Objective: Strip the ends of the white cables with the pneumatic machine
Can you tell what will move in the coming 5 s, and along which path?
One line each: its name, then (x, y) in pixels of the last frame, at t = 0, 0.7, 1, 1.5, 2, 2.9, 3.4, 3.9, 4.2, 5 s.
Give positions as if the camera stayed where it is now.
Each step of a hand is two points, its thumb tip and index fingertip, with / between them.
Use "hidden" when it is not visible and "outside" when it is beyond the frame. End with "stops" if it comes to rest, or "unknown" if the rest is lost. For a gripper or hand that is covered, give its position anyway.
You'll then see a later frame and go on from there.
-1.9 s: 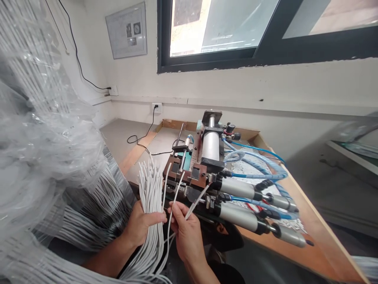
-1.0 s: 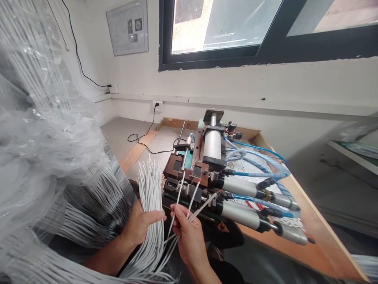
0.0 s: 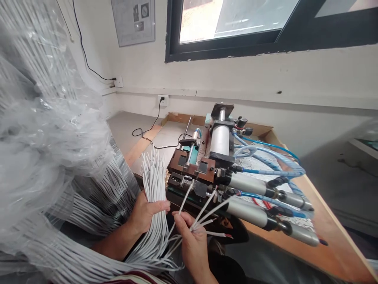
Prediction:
bundle of white cables: (156, 196) (155, 186) (151, 191) (154, 207) (144, 194) (143, 191) (142, 185) (150, 185) (152, 186) (163, 229)
small bunch of white cables: (193, 225) (193, 200) (188, 217) (177, 262) (175, 267) (185, 266) hidden hidden hidden hidden
left hand: (170, 203)/(166, 199) (168, 190)/(165, 187) (165, 196)/(164, 191) (166, 217)/(166, 207) (159, 202)/(156, 199) (157, 198)/(155, 197) (154, 187)/(152, 187) (163, 190)/(160, 188) (166, 192)/(162, 188) (175, 251)/(172, 242)
right hand: (176, 213)/(172, 214) (181, 188)/(176, 192) (174, 212)/(169, 216) (164, 268)/(159, 280) (163, 276)/outside (191, 252)/(184, 261) (172, 228)/(167, 235) (181, 191)/(177, 191) (181, 191)/(177, 192) (185, 235)/(189, 252)

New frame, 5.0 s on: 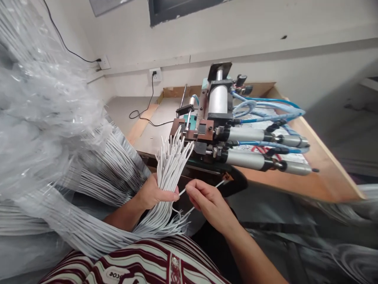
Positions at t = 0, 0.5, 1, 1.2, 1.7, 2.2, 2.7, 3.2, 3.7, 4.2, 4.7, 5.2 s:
bundle of white cables: (168, 185) (179, 201) (171, 206) (168, 194) (149, 176) (146, 170) (152, 156) (158, 163) (142, 160) (151, 157) (152, 161) (153, 164)
single white cable: hidden hidden hidden hidden (177, 209) (187, 178) (182, 156) (175, 175) (186, 182) (182, 154) (180, 161) (176, 188)
left hand: (180, 199)/(177, 193) (188, 221)/(188, 208) (183, 225)/(183, 208) (181, 207)/(178, 196) (162, 181)/(159, 180) (158, 172)/(157, 169) (162, 160)/(160, 157) (171, 166)/(168, 161) (156, 159)/(153, 160) (164, 160)/(163, 158) (166, 162)/(161, 158) (164, 164)/(161, 163)
right hand: (187, 185)/(192, 198) (194, 204)/(198, 223) (234, 191)/(237, 208) (187, 212)/(182, 208) (180, 217)/(180, 225) (186, 180)/(182, 185) (182, 154)/(179, 157) (176, 181)/(174, 187) (185, 190)/(184, 199) (182, 154)/(180, 157) (180, 164)/(177, 170) (178, 194)/(180, 205)

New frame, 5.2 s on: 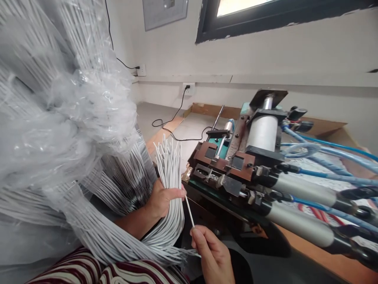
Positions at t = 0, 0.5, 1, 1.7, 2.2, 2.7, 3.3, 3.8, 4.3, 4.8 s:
bundle of white cables: (172, 186) (177, 194) (177, 203) (176, 187) (179, 191) (180, 188) (181, 187) (182, 187) stops
left hand: (185, 190)/(182, 188) (185, 189)/(187, 184) (190, 217)/(191, 200) (190, 197)/(186, 185) (191, 202)/(189, 191) (194, 196)/(191, 191) (195, 194)/(191, 185) (196, 194)/(194, 189) (197, 195)/(193, 190) (198, 191)/(196, 187)
right hand: (194, 232)/(193, 246) (179, 220)/(169, 217) (195, 195)/(188, 194) (208, 187)/(200, 190) (203, 186)/(192, 189) (208, 189)/(203, 191) (211, 183)/(203, 184) (209, 190)/(204, 192) (204, 183)/(197, 186) (212, 183)/(206, 185)

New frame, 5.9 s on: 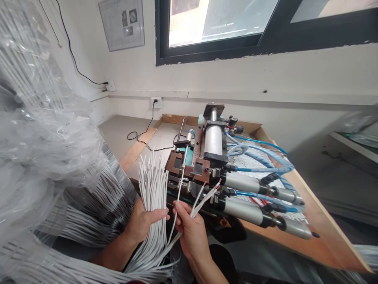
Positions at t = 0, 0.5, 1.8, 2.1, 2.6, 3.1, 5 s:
bundle of white cables: (155, 205) (151, 206) (157, 224) (157, 226) (157, 224) (158, 224) (166, 166)
left hand: (168, 211)/(166, 207) (165, 210)/(162, 206) (175, 232)/(170, 223) (174, 236)/(169, 218) (174, 237)/(169, 220) (175, 238)/(170, 226) (180, 170)/(179, 162)
right hand: (177, 203)/(175, 205) (175, 222)/(170, 221) (179, 246)/(179, 272) (176, 249)/(174, 256) (179, 251)/(178, 264) (177, 249)/(177, 268) (206, 179)/(210, 177)

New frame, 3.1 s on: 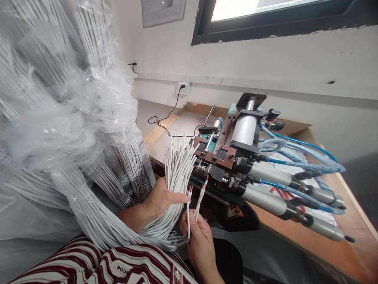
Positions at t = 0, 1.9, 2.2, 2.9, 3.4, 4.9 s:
bundle of white cables: (177, 188) (192, 141) (195, 138) (180, 150) (169, 172) (173, 161)
red-handled scissors: hidden (260, 156) (234, 149) hidden hidden hidden
left hand: (192, 200)/(188, 191) (207, 146)/(206, 139) (210, 144)/(207, 136) (196, 155)/(193, 150) (185, 179)/(181, 173) (185, 164)/(183, 162)
right hand: (189, 212)/(187, 226) (235, 154)/(238, 156) (221, 148)/(224, 156) unknown

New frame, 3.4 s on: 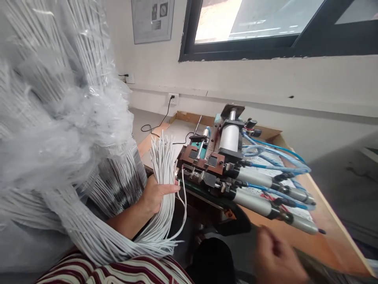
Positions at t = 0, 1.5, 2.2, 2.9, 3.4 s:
bundle of white cables: (165, 181) (168, 169) (171, 173) stops
left hand: (182, 188)/(177, 181) (180, 172)/(178, 170) (184, 177)/(180, 173) stops

